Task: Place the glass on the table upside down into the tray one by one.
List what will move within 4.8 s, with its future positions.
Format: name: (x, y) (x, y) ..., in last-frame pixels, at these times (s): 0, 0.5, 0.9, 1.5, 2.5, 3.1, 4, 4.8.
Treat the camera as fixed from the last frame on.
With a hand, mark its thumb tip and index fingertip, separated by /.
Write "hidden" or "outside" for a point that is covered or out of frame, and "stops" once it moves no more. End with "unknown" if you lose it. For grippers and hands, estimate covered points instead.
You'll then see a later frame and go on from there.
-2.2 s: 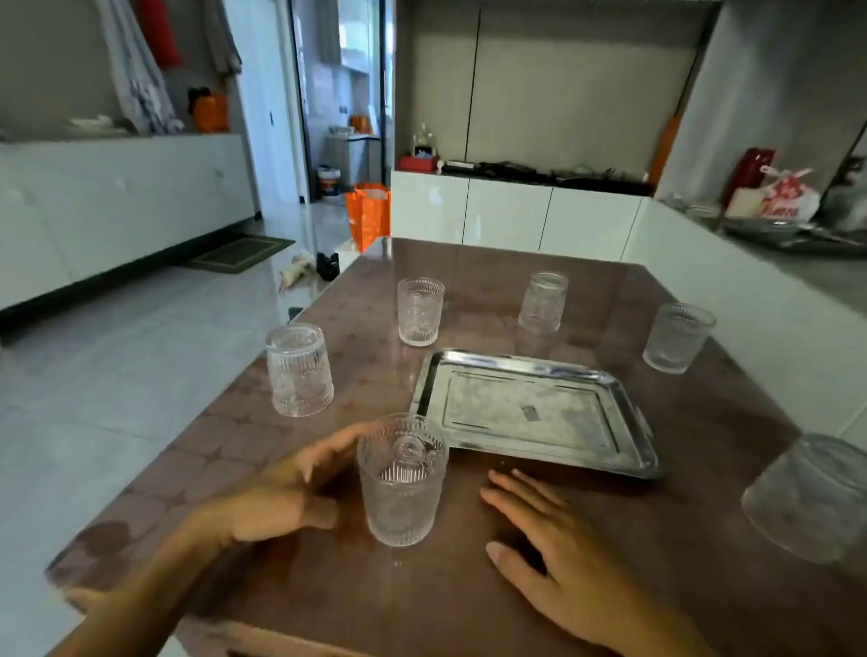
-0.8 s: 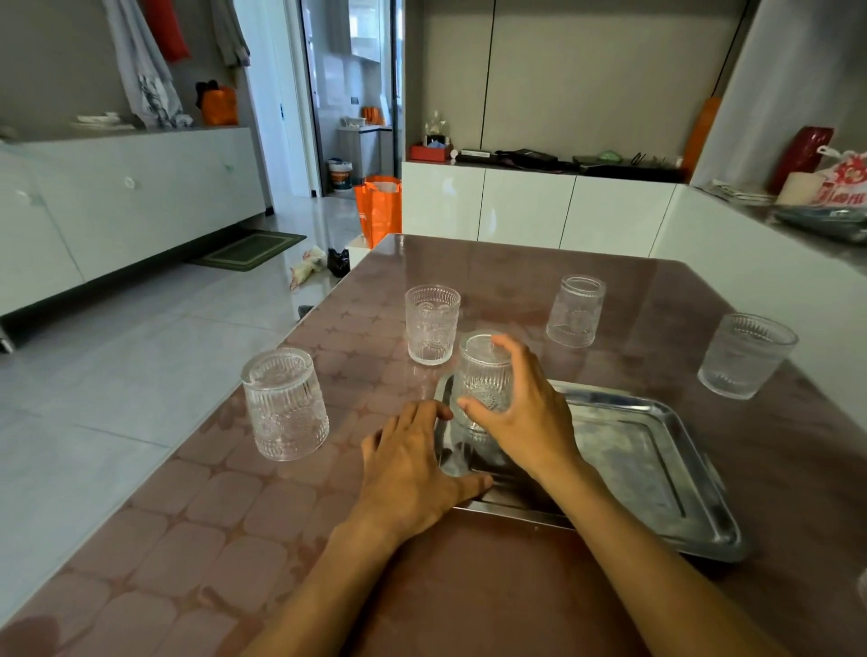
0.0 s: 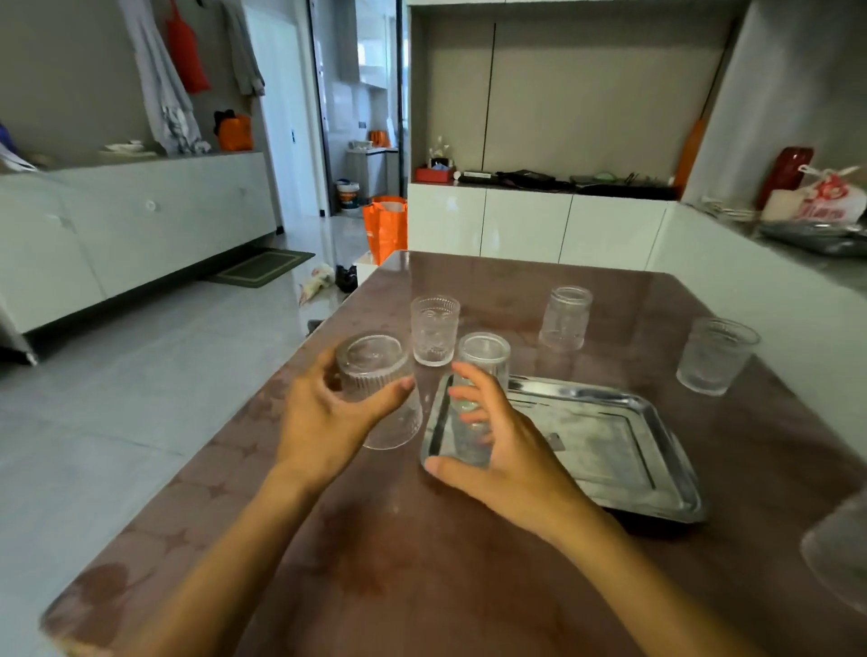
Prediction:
clear ribbed glass: (379, 390) (567, 382) (538, 382) (542, 389) stops
clear ribbed glass: (843, 553) (843, 553) (843, 553) (843, 553) (603, 390) (599, 402) stops
clear ribbed glass: (715, 356) (715, 356) (715, 356) (715, 356) (715, 356) (711, 355) (572, 382) (477, 424)
left hand: (414, 382)/(380, 343) (452, 424)/(428, 412) (453, 435)/(431, 420) (494, 458)/(486, 461) (486, 454)/(486, 467) (469, 442)/(465, 438) (517, 464)/(492, 381) (511, 436)/(475, 383)
right hand: (425, 462)/(451, 364) (531, 400)/(577, 361) (509, 403)/(546, 361) (818, 516)/outside (570, 395)/(616, 348) (700, 369)/(731, 327) (611, 392)/(600, 403) (519, 458)/(518, 436)

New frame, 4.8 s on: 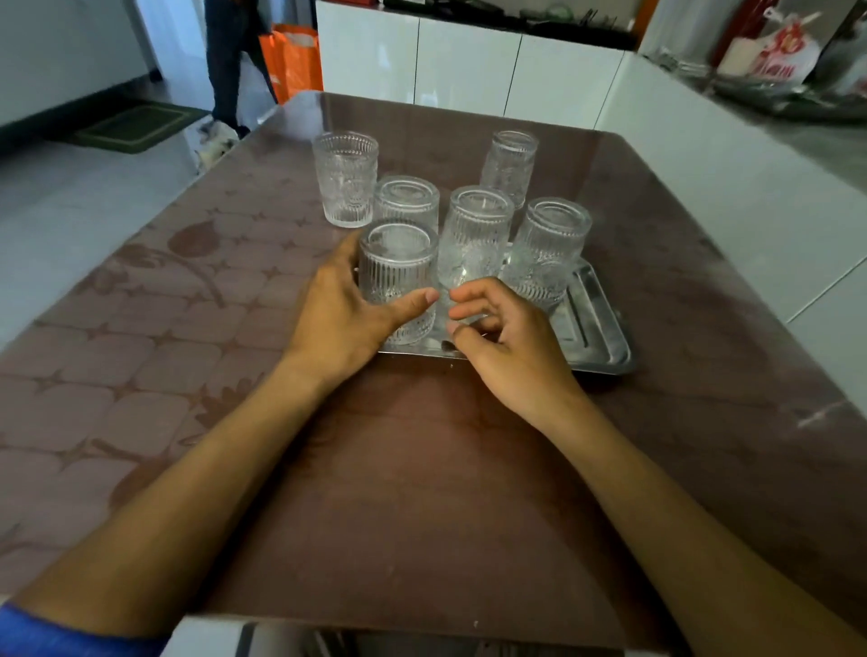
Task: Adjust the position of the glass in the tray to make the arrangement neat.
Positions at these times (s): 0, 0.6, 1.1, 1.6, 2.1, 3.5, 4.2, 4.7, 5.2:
clear ribbed glass: (347, 179) (348, 176) (349, 118) (520, 149) (607, 182) (484, 283) stops
clear ribbed glass: (508, 167) (508, 167) (508, 167) (508, 167) (508, 167) (508, 166) (542, 102) (592, 266) (561, 294)
left hand: (440, 295)/(397, 233) (380, 202)/(331, 155) (393, 132)/(347, 96) (551, 198)/(500, 99) (453, 270)/(431, 214) (492, 216)/(487, 200) (494, 215)/(490, 203) (490, 219)/(486, 203) (484, 198)/(480, 184)
right hand: (450, 321)/(449, 297) (445, 339)/(439, 319) (456, 320)/(454, 294) (490, 225)/(560, 129) (606, 194)/(662, 161) (499, 168)/(516, 130) (548, 77)/(573, 64) (590, 246)/(619, 208) (535, 306)/(569, 242)

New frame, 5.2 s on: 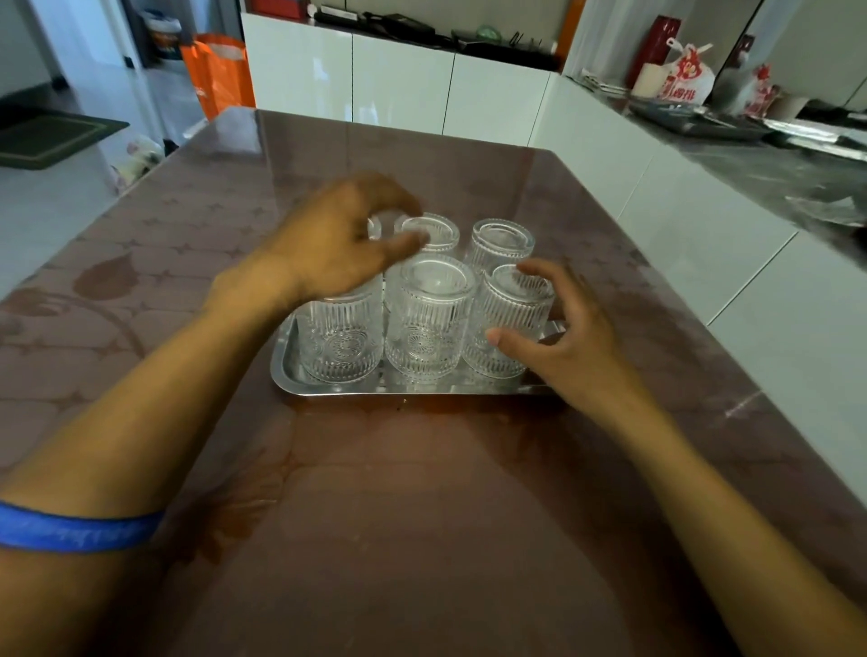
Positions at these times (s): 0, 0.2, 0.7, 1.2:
left hand: (427, 230)/(422, 215) (325, 247)/(328, 187) (327, 365)/(329, 247) (311, 376)/(328, 253)
right hand: (485, 336)/(513, 269) (562, 352)/(569, 255) (529, 369)/(506, 267) (529, 370)/(507, 267)

